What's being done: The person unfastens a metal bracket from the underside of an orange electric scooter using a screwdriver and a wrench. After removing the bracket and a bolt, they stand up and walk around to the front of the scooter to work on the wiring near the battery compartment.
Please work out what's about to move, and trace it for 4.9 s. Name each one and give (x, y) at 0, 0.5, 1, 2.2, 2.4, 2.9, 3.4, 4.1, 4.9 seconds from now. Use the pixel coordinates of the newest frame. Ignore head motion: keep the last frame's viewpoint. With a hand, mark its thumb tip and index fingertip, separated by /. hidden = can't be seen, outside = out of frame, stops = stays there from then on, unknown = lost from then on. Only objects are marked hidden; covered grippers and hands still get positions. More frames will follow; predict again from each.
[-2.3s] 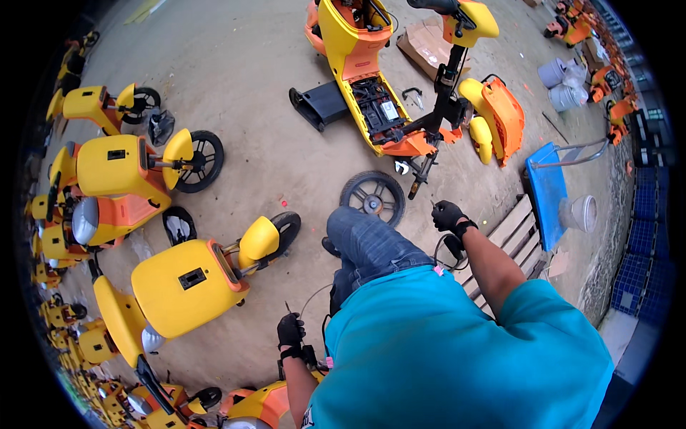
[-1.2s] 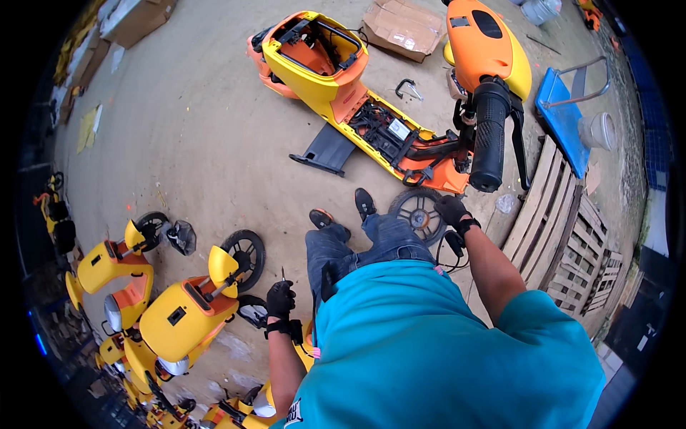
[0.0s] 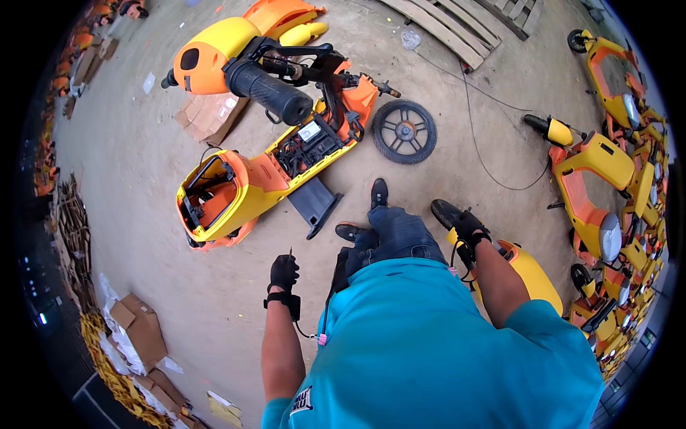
short metal screwdriver: hidden (445, 180) hidden hidden (416, 209) (395, 187) (382, 167) (399, 141) (402, 141)
thin dark pointed tool: (290, 253) (288, 216) hidden hidden hidden hidden hidden hidden hidden
left hand: (293, 258)/(294, 259) (291, 222)/(293, 226) (281, 230)/(285, 231) (264, 235)/(268, 231) (284, 222)/(286, 218) (294, 177)/(287, 182) (326, 150)/(316, 148) stops
right hand: (450, 219)/(453, 217) (444, 183)/(445, 183) (435, 206)/(437, 206) (386, 206)/(387, 208) (415, 211)/(412, 214) (395, 189)/(395, 191) (381, 172)/(381, 173) (398, 146)/(401, 143) (399, 144)/(403, 143)

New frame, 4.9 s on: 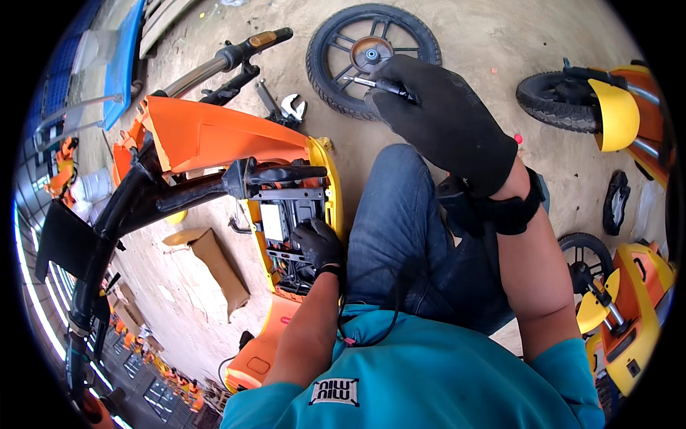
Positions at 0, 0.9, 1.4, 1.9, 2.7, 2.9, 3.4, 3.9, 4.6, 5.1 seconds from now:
short metal screwdriver: (378, 86) (392, 97) (351, 154) (307, 179) (273, 184) (268, 181) (269, 184) (264, 192) (270, 184) (269, 185)
left hand: (317, 218)/(307, 226) (263, 236)/(261, 244) (252, 236)/(250, 248) (258, 232)/(260, 245) (283, 231)/(276, 243) stops
right hand: (383, 98)/(387, 83) (397, 112)/(399, 90) (357, 167)/(356, 151) (310, 194)/(310, 175) (289, 201)/(298, 190) (290, 199)/(293, 188) (297, 199)/(289, 188) (286, 208)/(281, 203) (284, 187)/(296, 188) (291, 194)/(286, 173)

